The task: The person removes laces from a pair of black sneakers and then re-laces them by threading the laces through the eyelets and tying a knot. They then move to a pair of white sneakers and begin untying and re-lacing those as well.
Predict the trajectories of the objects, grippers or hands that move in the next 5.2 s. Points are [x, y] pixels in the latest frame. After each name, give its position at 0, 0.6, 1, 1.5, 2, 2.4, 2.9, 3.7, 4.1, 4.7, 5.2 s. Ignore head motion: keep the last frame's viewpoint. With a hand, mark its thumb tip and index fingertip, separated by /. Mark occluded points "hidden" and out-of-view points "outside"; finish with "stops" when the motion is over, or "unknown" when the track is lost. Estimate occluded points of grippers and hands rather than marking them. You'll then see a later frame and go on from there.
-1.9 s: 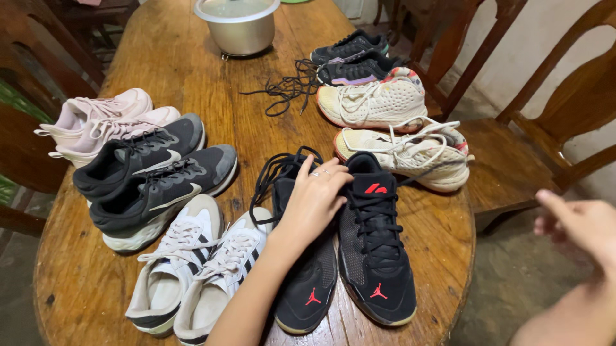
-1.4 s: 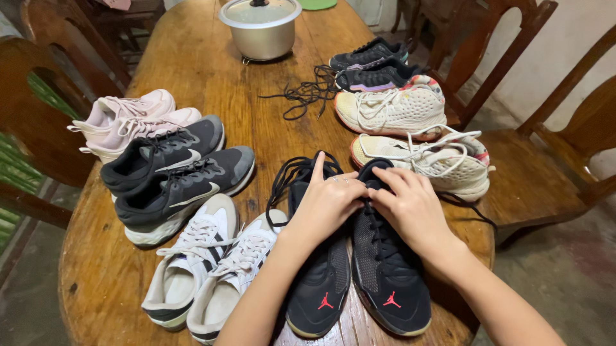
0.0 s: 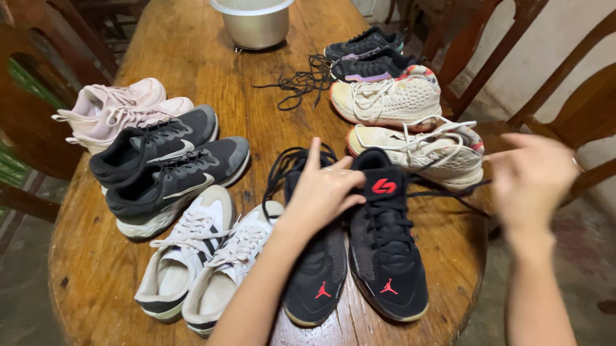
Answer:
black sneaker with red logos: [386, 234] [389, 232] [391, 232] [383, 233] [382, 233] [385, 233] [383, 235] [402, 233] [397, 232] [389, 239] [385, 239]
black shoelace: [419, 202] [413, 213] [414, 224] [388, 208] [404, 221] [394, 207] [404, 220] [411, 215] [405, 214] [401, 244] [394, 230]
left hand: [361, 203]/[355, 187] [397, 204]/[385, 192] [387, 190]/[386, 184] [340, 189]/[332, 188] [399, 185]/[400, 173] [313, 197]/[304, 188] [396, 211]/[388, 185] [366, 178]/[361, 185] [364, 117]/[341, 132] [368, 234]/[324, 238] [387, 219]/[381, 189]
right hand: [500, 159]/[500, 164] [436, 207]/[446, 197] [405, 176]/[393, 152] [397, 193]/[384, 157] [401, 199]/[396, 162] [399, 201]/[393, 162] [399, 202]/[391, 163] [415, 193]/[402, 153] [394, 199]/[393, 164] [386, 214]/[382, 199] [390, 206]/[395, 202]

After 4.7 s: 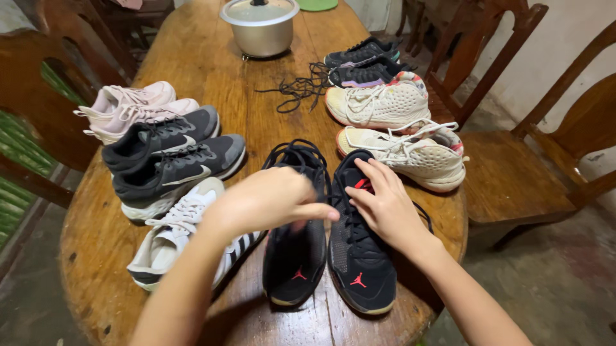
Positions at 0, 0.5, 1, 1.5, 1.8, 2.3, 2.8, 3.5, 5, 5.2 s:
black shoelace: [361, 231] [364, 222] [383, 213] [370, 221] [387, 214] [366, 221] [356, 223] [387, 224] [364, 227] [352, 220]
left hand: [327, 219]/[289, 223] [356, 210]/[349, 180] [349, 216]/[337, 160] [351, 216]/[334, 156] [349, 216]/[330, 155] [353, 217]/[329, 154] [344, 202]/[321, 152] [351, 205]/[344, 184] [354, 208]/[348, 195] [306, 216]/[299, 205]
right hand: [355, 206]/[351, 190] [362, 199]/[366, 195] [432, 211]/[427, 193] [352, 204]/[353, 197] [451, 197]/[458, 196] [384, 207]/[380, 187] [345, 204]/[345, 190] [417, 189]/[421, 188] [368, 220]/[365, 167] [367, 220]/[365, 166]

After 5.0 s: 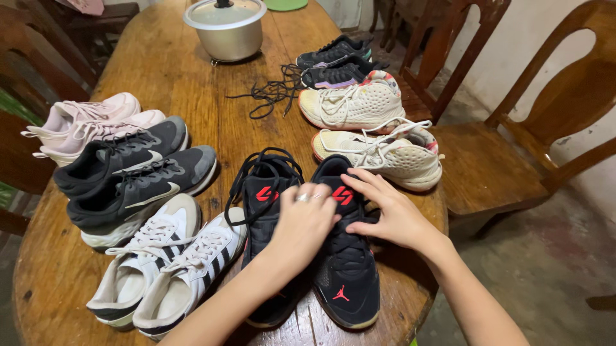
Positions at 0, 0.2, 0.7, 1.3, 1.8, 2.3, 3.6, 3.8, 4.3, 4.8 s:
black shoelace: [346, 238] [334, 232] [352, 240] [325, 232] [346, 244] [348, 242] [346, 249] [334, 248] [347, 258] [359, 242]
left hand: [336, 219]/[328, 206] [286, 233]/[277, 222] [351, 213]/[343, 192] [230, 250]/[226, 237] [336, 223]/[318, 203] [349, 215]/[337, 200] [346, 220]/[326, 237] [332, 218]/[302, 222] [341, 242]/[329, 215] [341, 242]/[348, 207]
right hand: [350, 231]/[343, 177] [349, 232]/[342, 176] [349, 230]/[343, 177] [351, 230]/[343, 176] [350, 232]/[341, 177] [350, 225]/[343, 177] [375, 219]/[366, 175] [360, 223]/[351, 180] [361, 247]/[364, 224] [380, 232]/[381, 238]

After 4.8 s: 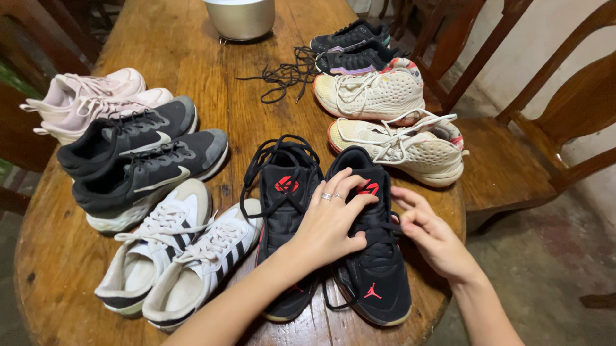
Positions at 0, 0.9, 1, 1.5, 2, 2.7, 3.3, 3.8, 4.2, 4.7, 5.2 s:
black shoelace: [380, 235] [390, 227] [393, 228] [381, 233] [405, 225] [405, 225] [385, 229] [383, 230] [380, 229] [382, 232] [381, 236]
left hand: [362, 235]/[372, 200] [365, 239]/[351, 202] [365, 239]/[351, 202] [366, 237]/[350, 202] [367, 239]/[351, 206] [362, 238]/[346, 210] [367, 240]/[352, 208] [363, 237]/[347, 213] [360, 236]/[347, 214] [370, 223]/[351, 212] [351, 222]/[345, 211]
right hand: [403, 227]/[403, 233] [425, 224]/[433, 219] [429, 226]/[437, 221] [384, 228]/[388, 216] [470, 226]/[478, 213] [501, 219]/[512, 216] [406, 229]/[407, 204] [390, 231]/[394, 222] [397, 229]/[402, 225] [388, 232]/[401, 221] [393, 225]/[406, 223]

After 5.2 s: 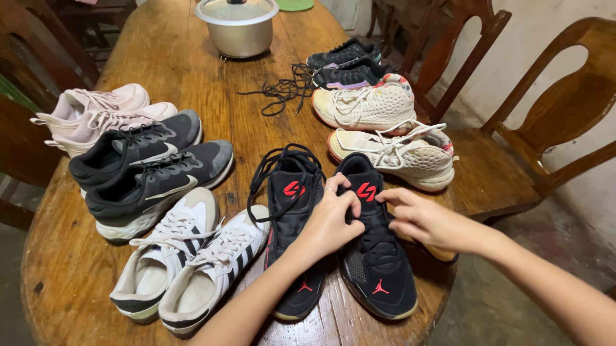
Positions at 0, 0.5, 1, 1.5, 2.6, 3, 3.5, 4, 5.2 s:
black shoelace: [383, 235] [417, 238] [403, 237] [374, 240] [380, 243] [383, 241] [377, 242] [374, 237] [367, 246]
left hand: [354, 224]/[348, 214] [358, 220]/[351, 213] [372, 234]/[360, 222] [353, 231]/[343, 226] [366, 233]/[352, 214] [352, 230]/[351, 218] [356, 231]/[346, 209] [329, 240]/[324, 232] [367, 232]/[355, 217]
right hand: [394, 225]/[406, 223] [452, 207]/[463, 220] [410, 211]/[404, 188] [383, 208]/[390, 172] [390, 196]/[381, 165] [394, 212]/[389, 163] [383, 207]/[381, 163] [378, 196]/[370, 181] [377, 222]/[394, 198]

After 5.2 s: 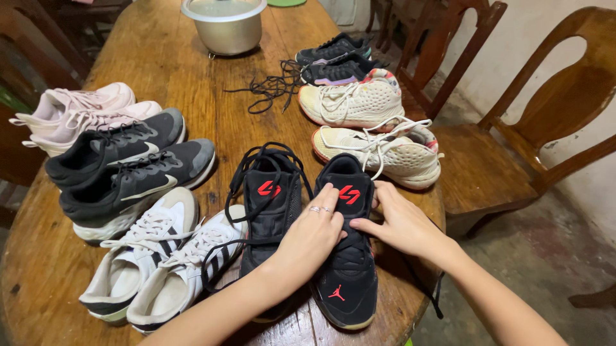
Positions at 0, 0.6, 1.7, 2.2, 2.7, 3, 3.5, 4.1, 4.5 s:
black shoelace: [343, 250] [350, 246] [342, 258] [346, 258] [346, 259] [339, 255] [343, 252] [342, 254] [308, 251]
left hand: [344, 234]/[331, 220] [316, 251]/[306, 244] [321, 221]/[314, 208] [358, 276]/[344, 245] [345, 258]/[350, 235] [316, 264]/[306, 249] [354, 246]/[356, 229] [350, 253]/[355, 227] [244, 313]/[242, 306]
right hand: [354, 225]/[373, 199] [370, 219]/[364, 183] [355, 257]/[369, 224] [365, 259]/[372, 220] [365, 235]/[368, 188] [362, 230]/[368, 187] [362, 217]/[369, 187] [362, 216]/[369, 186] [367, 214]/[373, 190]

